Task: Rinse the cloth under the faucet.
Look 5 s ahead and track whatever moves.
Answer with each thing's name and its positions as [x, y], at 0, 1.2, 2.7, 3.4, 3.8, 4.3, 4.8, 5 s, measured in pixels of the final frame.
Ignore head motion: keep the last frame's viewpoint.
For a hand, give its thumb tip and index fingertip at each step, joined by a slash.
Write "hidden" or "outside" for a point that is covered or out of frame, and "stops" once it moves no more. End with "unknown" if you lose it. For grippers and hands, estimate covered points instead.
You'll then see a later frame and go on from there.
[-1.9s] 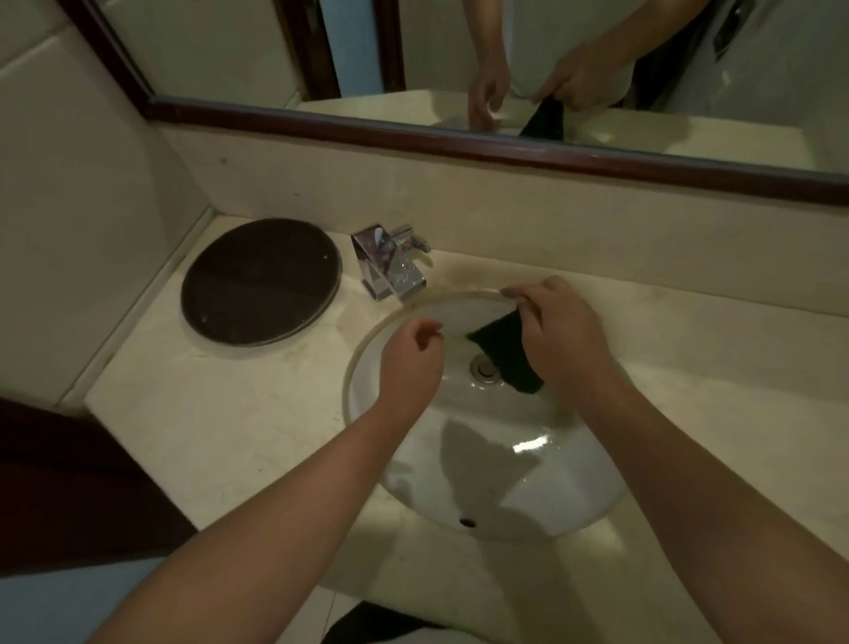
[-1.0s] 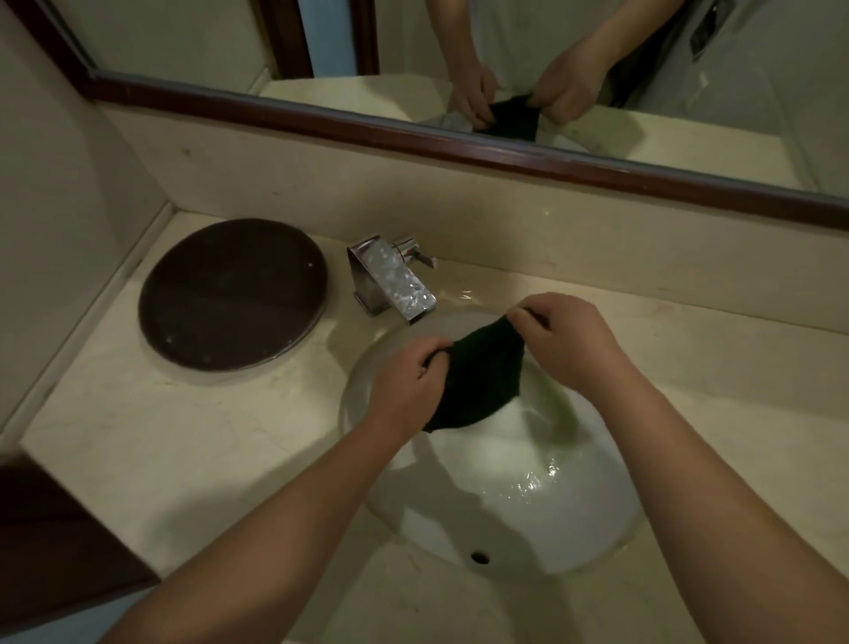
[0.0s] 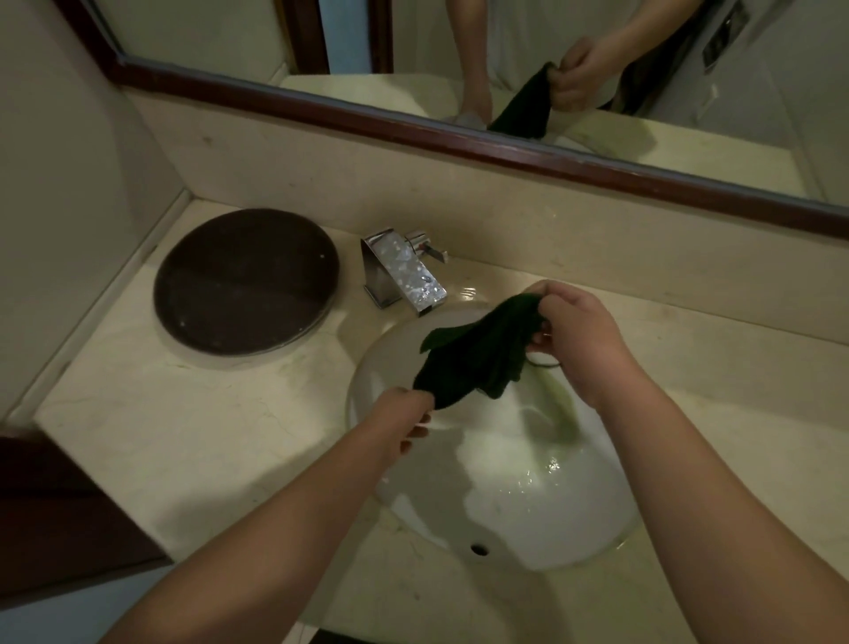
dark green cloth: [480, 351] [482, 329] [432, 346] [423, 340] [431, 347] [429, 344] [445, 348] [450, 347]
left hand: [427, 404]/[427, 403] [470, 358]/[471, 350] [419, 299]/[422, 298] [404, 288]/[418, 289] [414, 299]/[423, 301] [413, 292]/[428, 296] [432, 308]/[431, 319] [441, 300]/[442, 306]
right hand: [539, 312]/[518, 307] [554, 278]/[556, 278] [448, 335]/[439, 332] [410, 312]/[408, 324] [443, 331]/[433, 328] [454, 318]/[426, 323] [457, 332]/[445, 326] [459, 331]/[453, 332]

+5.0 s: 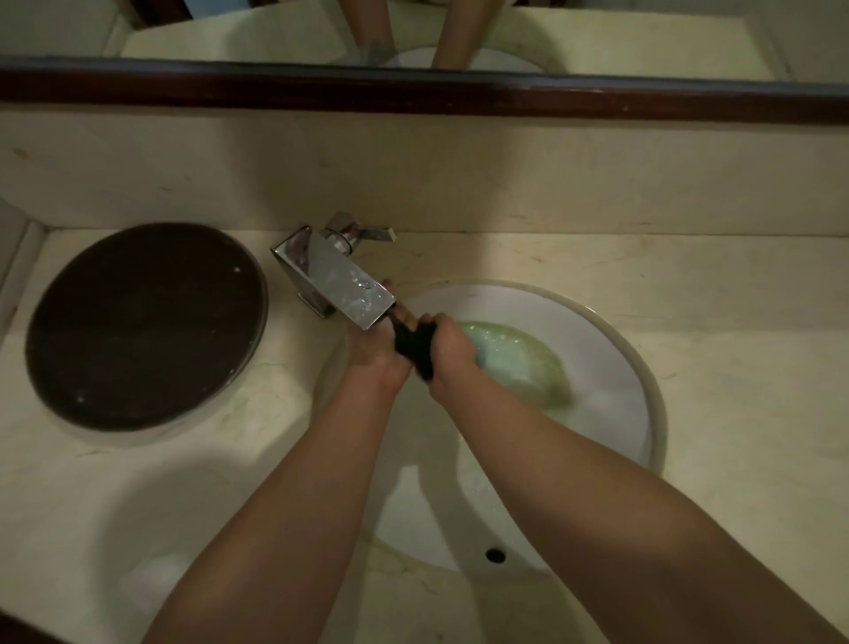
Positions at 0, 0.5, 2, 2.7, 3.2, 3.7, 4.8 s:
dark green cloth: [417, 345] [389, 354] [394, 338] [392, 351] [413, 337] [384, 351] [433, 341]
left hand: [393, 294]/[394, 304] [368, 301]/[385, 299] [356, 292]/[376, 301] [349, 305]/[368, 296] [372, 311]/[365, 299] [364, 303]/[363, 299] [422, 324]/[411, 314]
right hand: [423, 323]/[416, 325] [402, 319]/[375, 326] [409, 321]/[400, 324] [410, 347]/[392, 341] [433, 301]/[425, 315] [392, 318]/[361, 334] [445, 299]/[426, 311]

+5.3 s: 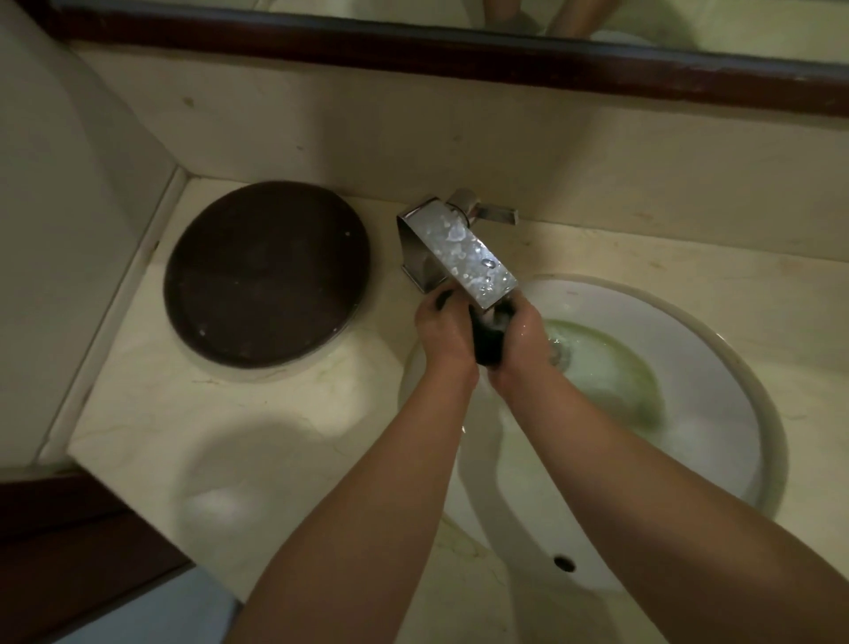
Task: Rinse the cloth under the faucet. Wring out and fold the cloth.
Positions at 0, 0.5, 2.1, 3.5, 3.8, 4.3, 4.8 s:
dark green cloth: [487, 335] [499, 345] [491, 335] [501, 328] [538, 366] [664, 451] [687, 474]
left hand: [471, 299]/[483, 283] [460, 287]/[476, 289] [479, 286]/[483, 294] [486, 296]/[489, 293] [529, 320]/[529, 330] [714, 361]/[715, 426] [705, 344]/[692, 389]
right hand: [493, 294]/[478, 296] [498, 306]/[508, 310] [519, 289]/[507, 314] [510, 207]/[493, 225] [571, 287]/[550, 304] [633, 406]/[568, 422] [681, 543]/[617, 521]

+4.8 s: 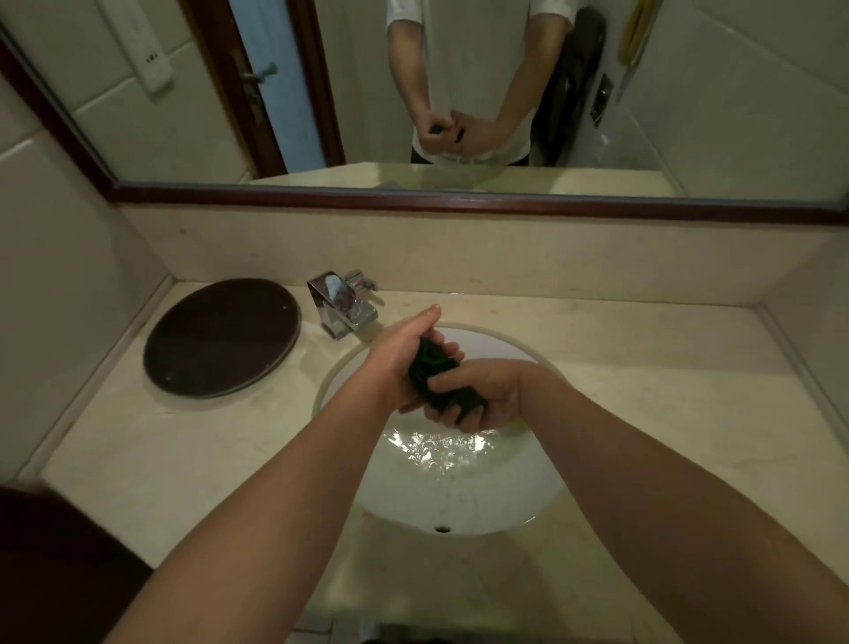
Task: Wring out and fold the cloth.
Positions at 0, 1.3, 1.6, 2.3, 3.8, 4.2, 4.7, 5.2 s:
dark green cloth: [439, 376] [465, 359] [447, 346] [436, 340] [437, 342] [436, 338] [422, 343] [377, 360]
left hand: [441, 310]/[438, 333] [442, 327]/[465, 315] [432, 327]/[443, 311] [403, 364]/[398, 367] [422, 354]/[418, 356] [435, 370]/[431, 367] [417, 377]/[409, 373] [377, 355]/[376, 358]
right hand: [422, 397]/[410, 413] [426, 367]/[438, 366] [431, 367]/[448, 353] [433, 349]/[460, 335] [448, 352]/[448, 357] [447, 333]/[449, 322] [436, 357]/[434, 363] [401, 374]/[403, 351]

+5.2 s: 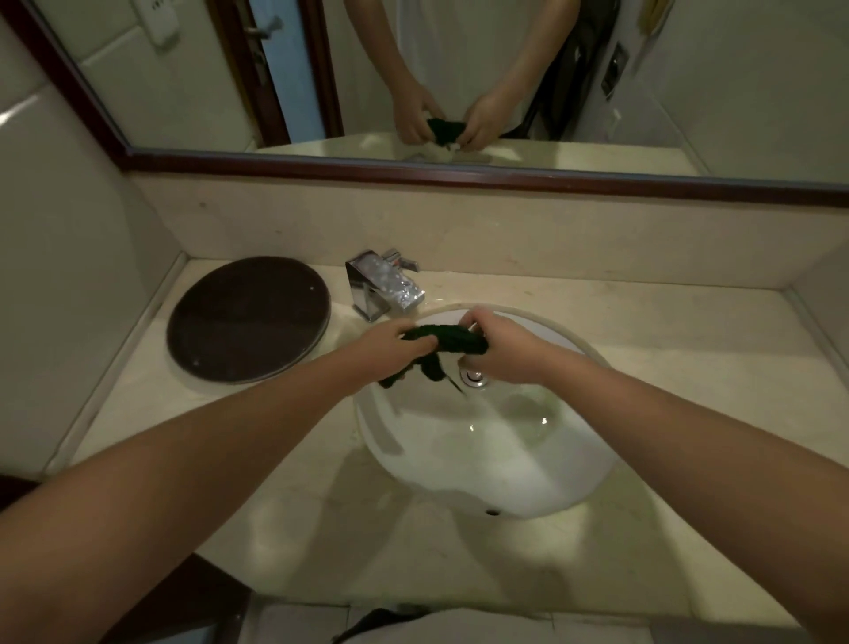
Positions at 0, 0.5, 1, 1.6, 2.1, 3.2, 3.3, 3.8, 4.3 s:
dark green cloth: [435, 345] [381, 323] [455, 368] [423, 356] [400, 317] [345, 340] [345, 324] [345, 324] [461, 370]
left hand: [437, 340]/[433, 343] [357, 283]/[364, 284] [452, 321]/[449, 302] [455, 286]/[445, 259] [394, 203]/[395, 246] [360, 168]/[381, 186] [319, 142]/[344, 165] [215, 149]/[240, 173] [414, 242]/[428, 249]
right hand: [461, 359]/[460, 336] [433, 295]/[444, 315] [444, 276]/[442, 295] [453, 253]/[418, 249] [414, 203]/[419, 249] [364, 319]/[347, 308] [378, 349]/[366, 351] [466, 325]/[466, 330] [458, 275]/[446, 278]

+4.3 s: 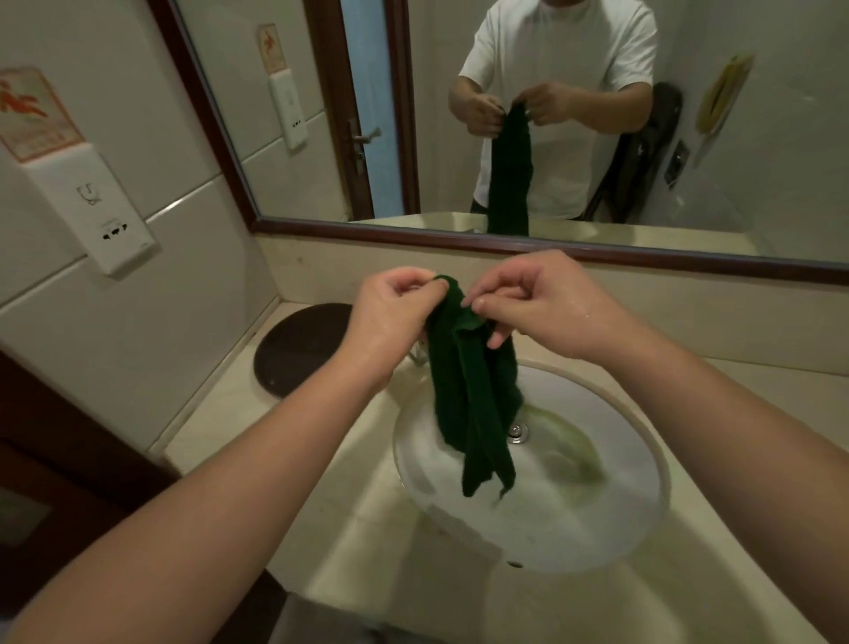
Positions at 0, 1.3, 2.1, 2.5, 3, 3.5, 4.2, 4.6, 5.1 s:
dark green cloth: [474, 382] [355, 346] [269, 282] [272, 446] [323, 470] [328, 473] [331, 445] [329, 446] [323, 375]
left hand: [446, 282]/[456, 288] [309, 260]/[323, 266] [196, 220]/[211, 218] [212, 471]/[227, 458] [284, 423]/[291, 421] [295, 551]/[300, 527] [297, 424]/[296, 420] [310, 435]/[305, 429] [304, 383]/[306, 374]
right hand: [474, 305]/[464, 307] [434, 280]/[418, 251] [320, 235]/[328, 230] [322, 470]/[330, 461] [353, 420]/[357, 418] [351, 549]/[353, 521] [353, 417]/[361, 418] [350, 438]/[361, 428] [332, 350]/[329, 344]

